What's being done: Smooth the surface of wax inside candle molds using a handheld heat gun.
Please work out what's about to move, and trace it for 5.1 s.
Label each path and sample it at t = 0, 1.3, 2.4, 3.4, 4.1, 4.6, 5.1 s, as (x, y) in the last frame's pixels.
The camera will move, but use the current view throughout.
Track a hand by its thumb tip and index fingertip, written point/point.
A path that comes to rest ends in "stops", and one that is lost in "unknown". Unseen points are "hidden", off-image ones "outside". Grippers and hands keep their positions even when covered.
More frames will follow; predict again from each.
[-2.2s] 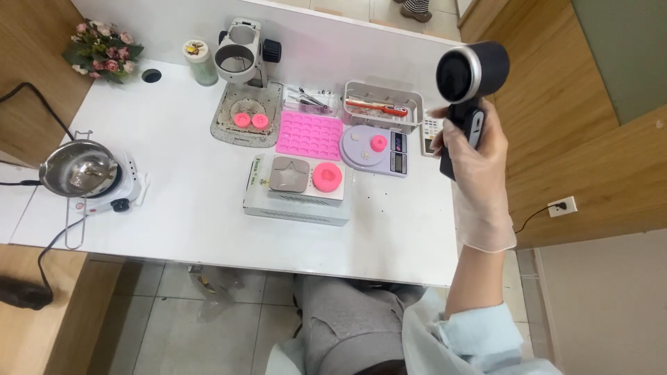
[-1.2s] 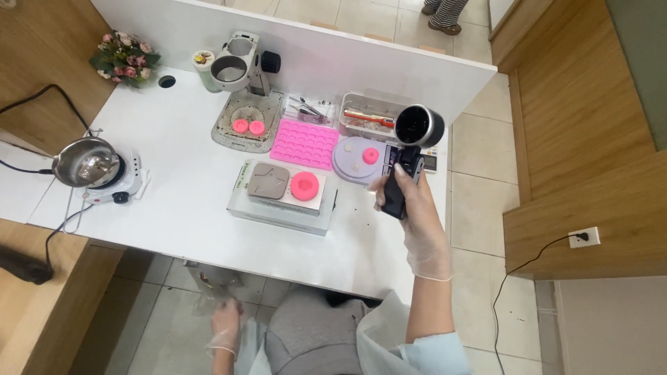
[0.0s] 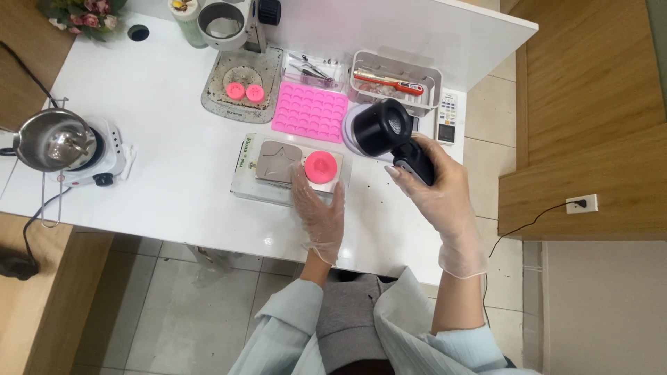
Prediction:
black handheld heat gun: (396, 141) (387, 141) (376, 158) (379, 148) (358, 156) (356, 166) (365, 156)
left hand: (342, 184)/(299, 166) (314, 178)/(291, 151) (342, 214)/(326, 184) (343, 210)/(326, 181) (313, 203)/(295, 178) (314, 205)/(297, 180) (315, 205)/(301, 181)
right hand: (390, 169)/(403, 141) (382, 171)/(398, 141) (382, 190)/(393, 162) (374, 189)/(382, 172) (362, 192)/(372, 163) stops

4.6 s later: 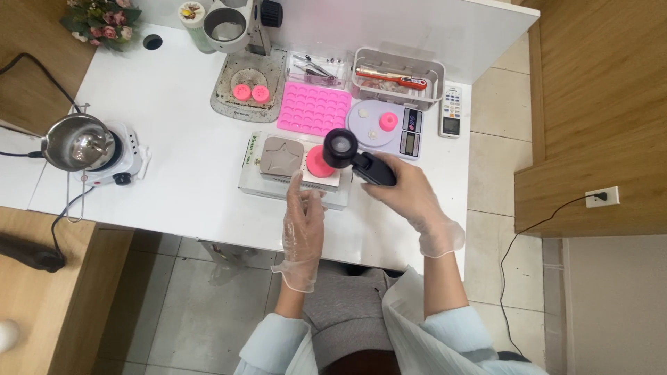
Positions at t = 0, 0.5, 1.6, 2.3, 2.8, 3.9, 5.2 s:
left hand: (316, 196)/(299, 173) (316, 196)/(303, 174) (324, 198)/(315, 177) (333, 181)/(296, 159) (338, 174)/(301, 152) (339, 174)/(297, 143) (341, 180)/(306, 156)
right hand: (364, 185)/(373, 157) (366, 181)/(377, 154) (356, 187)/(366, 163) (347, 184)/(351, 175) (340, 167)/(342, 171) (338, 142)/(338, 146) (353, 138)/(342, 159)

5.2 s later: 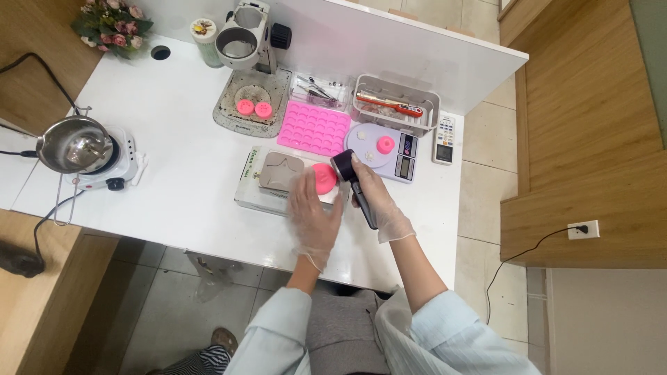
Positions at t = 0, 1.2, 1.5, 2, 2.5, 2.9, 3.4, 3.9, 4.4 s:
black handheld heat gun: (351, 178) (346, 195) stops
left hand: (343, 197)/(311, 172) (329, 198)/(298, 175) stops
right hand: (358, 157)/(345, 177) (343, 179)/(341, 185) (344, 177)/(342, 184) stops

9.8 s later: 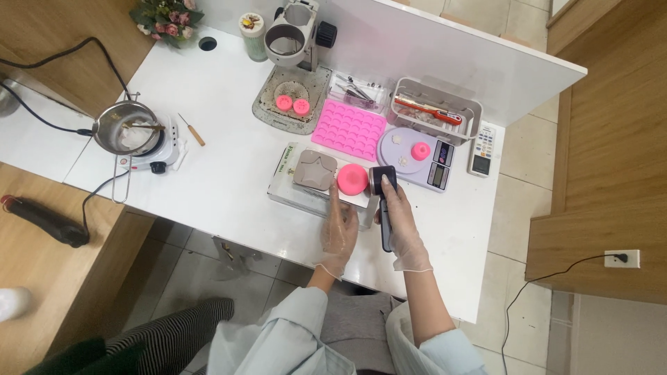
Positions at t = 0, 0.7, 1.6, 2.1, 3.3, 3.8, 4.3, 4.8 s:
left hand: (353, 211)/(329, 181) (359, 198)/(335, 174) stops

